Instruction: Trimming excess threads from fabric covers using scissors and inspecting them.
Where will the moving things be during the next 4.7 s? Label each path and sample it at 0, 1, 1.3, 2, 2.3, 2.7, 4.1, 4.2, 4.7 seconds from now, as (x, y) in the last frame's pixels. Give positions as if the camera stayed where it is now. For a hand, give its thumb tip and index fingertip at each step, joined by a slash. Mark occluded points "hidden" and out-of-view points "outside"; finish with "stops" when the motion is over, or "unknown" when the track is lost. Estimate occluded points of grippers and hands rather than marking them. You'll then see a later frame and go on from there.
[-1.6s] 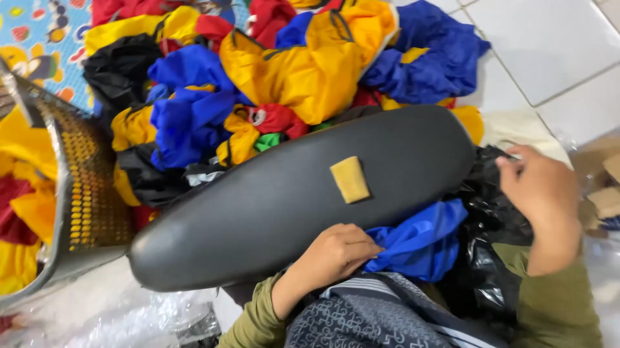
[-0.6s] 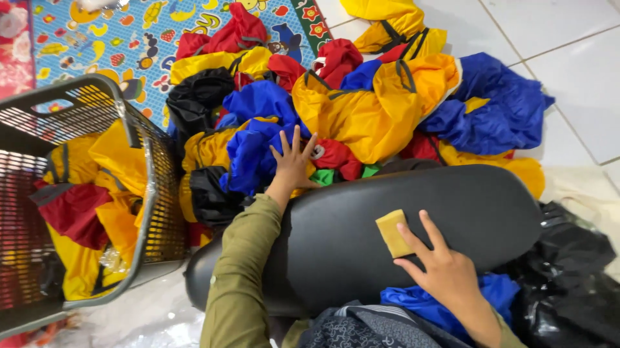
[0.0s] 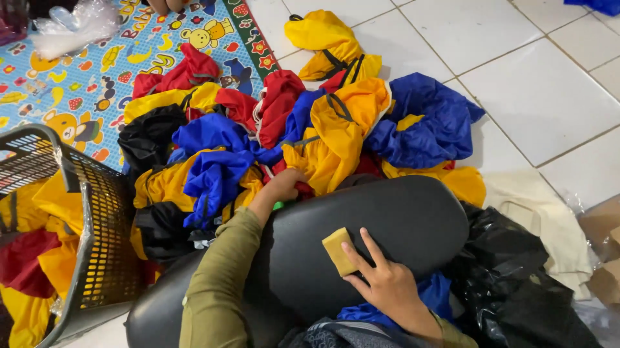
red fabric cover with grey trim: (291, 179) (287, 185) (285, 187) (317, 264) (281, 286) (218, 294) (267, 257) (266, 256) (273, 262)
yellow sponge: (341, 251) (341, 251) (341, 251) (348, 247) (351, 246) (402, 239) stops
left hand: (293, 191)/(309, 184) (291, 210)/(269, 219) (285, 195)/(274, 186) (287, 292)/(286, 258) (255, 336)/(243, 296) (249, 326)/(251, 307) (310, 286)/(295, 258) (303, 279)/(288, 255) (273, 264)/(240, 223)
right hand: (346, 276)/(345, 245) (362, 265)/(357, 246) (361, 261)/(360, 241) (373, 258)/(374, 246) (372, 253)/(366, 249) (423, 254)/(418, 243) (440, 286)/(429, 292) (426, 260)/(406, 246) (335, 238)/(337, 248)

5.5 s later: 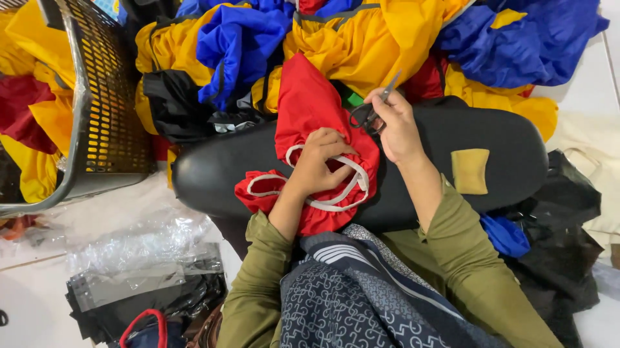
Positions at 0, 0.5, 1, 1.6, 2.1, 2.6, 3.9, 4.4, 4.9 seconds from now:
red fabric cover with grey trim: (312, 145) (299, 143) (317, 165) (320, 177) (319, 177) (331, 173) (336, 176) stops
black-handled scissors: (374, 106) (360, 144) (391, 135) (386, 137) (386, 129) (386, 121) (367, 161) (371, 156) (378, 159)
left hand: (353, 166)/(356, 156) (331, 144)/(332, 133) (272, 136)/(278, 123) (258, 147)/(266, 156) (257, 143)/(261, 142) (331, 159)/(323, 152) (347, 182)/(345, 179) (146, 200)/(107, 169) (299, 156)/(288, 132)
right hand: (375, 97)/(370, 100) (334, 175)/(340, 132) (374, 146)/(370, 144) (375, 152)/(367, 150) (375, 144)/(367, 141) (380, 137)/(371, 133) (349, 178)/(349, 176) (353, 173)/(352, 172) (367, 182)/(361, 170)

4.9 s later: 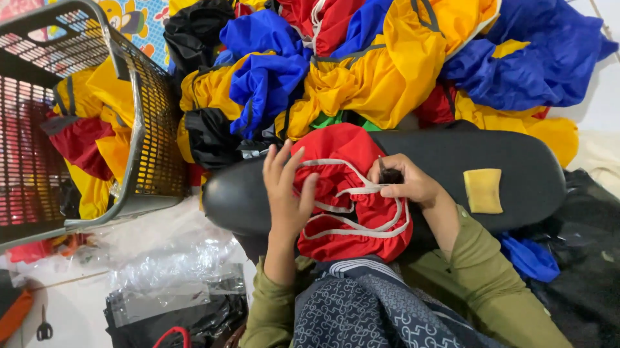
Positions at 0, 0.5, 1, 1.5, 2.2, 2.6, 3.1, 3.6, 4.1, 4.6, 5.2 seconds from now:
red fabric cover with grey trim: (351, 193) (358, 194) (338, 202) (332, 202) (336, 196) (350, 196) (367, 204) (363, 201) (357, 199) (344, 208) (334, 187)
black-handled scissors: (387, 174) (406, 160) (399, 170) (392, 176) (404, 163) (448, 175) (506, 204) (395, 198) (431, 188) (578, 208) (569, 160)
left hand: (313, 172)/(303, 151) (300, 181)/(293, 172) (261, 199)/(264, 197) (235, 184)/(242, 195) (256, 180)/(250, 177) (224, 201)/(211, 194) (259, 181)/(259, 181) (323, 195)/(332, 201) (283, 216)/(291, 209) (168, 206)/(152, 205) (179, 191)/(195, 196)
right hand: (377, 195)/(372, 185) (401, 183)/(394, 177) (388, 187)/(381, 179) (383, 195)/(372, 187) (397, 189)/(386, 176) (428, 204)/(427, 190) (472, 218)/(467, 215) (358, 208)/(361, 186) (392, 193)/(392, 189) (538, 213)/(538, 197) (513, 154)/(518, 158)

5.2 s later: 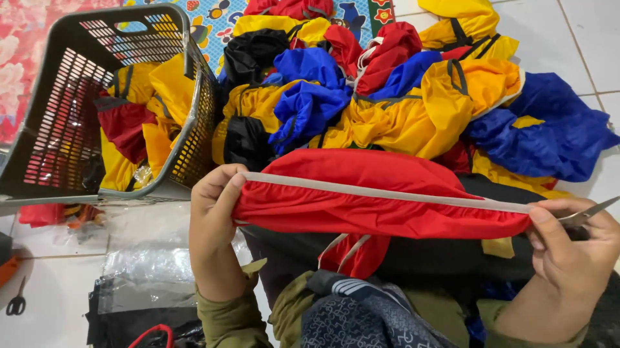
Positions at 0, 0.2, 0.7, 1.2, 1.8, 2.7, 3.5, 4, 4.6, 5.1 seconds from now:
red fabric cover with grey trim: (373, 201) (377, 202) (378, 186) (382, 194) (398, 229) (391, 212) (376, 205) (374, 186) (375, 196) (378, 200)
black-handled scissors: (584, 217) (588, 221) (443, 238) (484, 246) (598, 213) (483, 240) (459, 199) (414, 225) (443, 229) (437, 185)
left hand: (240, 174)/(250, 183) (239, 176)/(250, 181) (405, 237)/(418, 229) (364, 199)/(367, 198) (322, 206)/(323, 216) (377, 216)/(390, 202) (379, 227)/(392, 184) (383, 211)/(377, 171) (408, 269)/(403, 227) (385, 221)/(395, 208)
right hand: (534, 205)/(538, 209) (538, 209)/(542, 211) (414, 229)/(416, 221) (444, 235)/(449, 227) (551, 196)/(559, 199) (443, 218)/(447, 221) (438, 187)/(433, 180) (381, 222)/(389, 205) (409, 221)/(422, 212) (446, 183)/(431, 166)

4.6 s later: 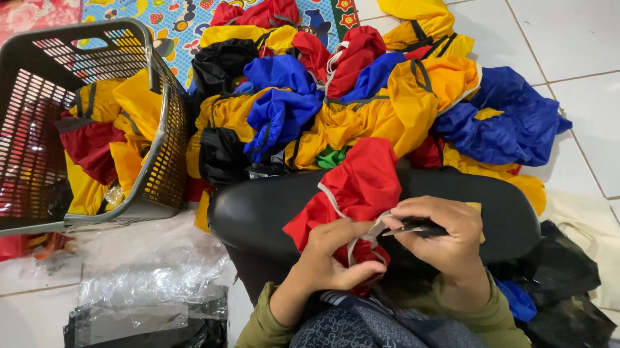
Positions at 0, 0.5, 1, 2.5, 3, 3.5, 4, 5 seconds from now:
black-handled scissors: (415, 227) (408, 184) (419, 212) (415, 270) (413, 267) (410, 265) (406, 253) (397, 245)
left hand: (386, 269)/(378, 229) (361, 224)/(370, 211) (373, 228)/(376, 212) (371, 248)/(382, 249) (372, 249)/(382, 248) (369, 245)/(377, 243) (365, 244)/(382, 229) (381, 253)/(383, 254)
right hand: (383, 222)/(394, 212) (416, 182)/(400, 166) (410, 230)/(406, 187) (452, 287)/(408, 296) (443, 284)/(404, 291) (434, 285)/(402, 284) (390, 279)/(399, 239) (415, 238)/(410, 222)

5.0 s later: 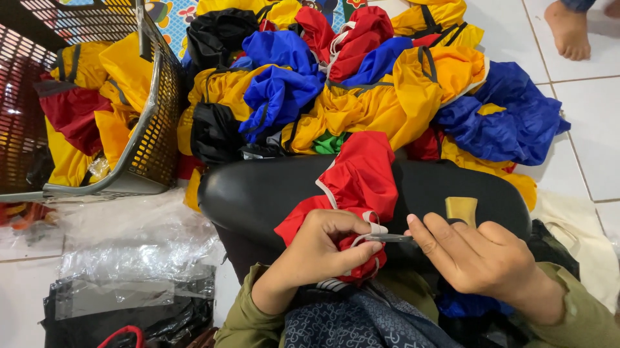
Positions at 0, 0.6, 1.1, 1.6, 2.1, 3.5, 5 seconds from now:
red fabric cover with grey trim: (349, 198) (350, 198) (347, 198) (347, 198) (348, 198) (368, 211) (376, 213)
black-handled scissors: (397, 238) (396, 235) (399, 235) (394, 230) (401, 226) (483, 190) (465, 225)
left hand: (382, 245)/(384, 246) (380, 241)/(387, 241) (379, 240)/(387, 231) (380, 236)/(388, 230) (380, 236)/(381, 239) (320, 229)/(327, 221) (331, 226)/(341, 218)
right hand: (416, 232)/(413, 215) (417, 228)/(416, 220) (414, 231)/(426, 219) (417, 226)/(418, 219) (412, 224)/(430, 212) (470, 199)/(455, 179) (425, 241)/(468, 188)

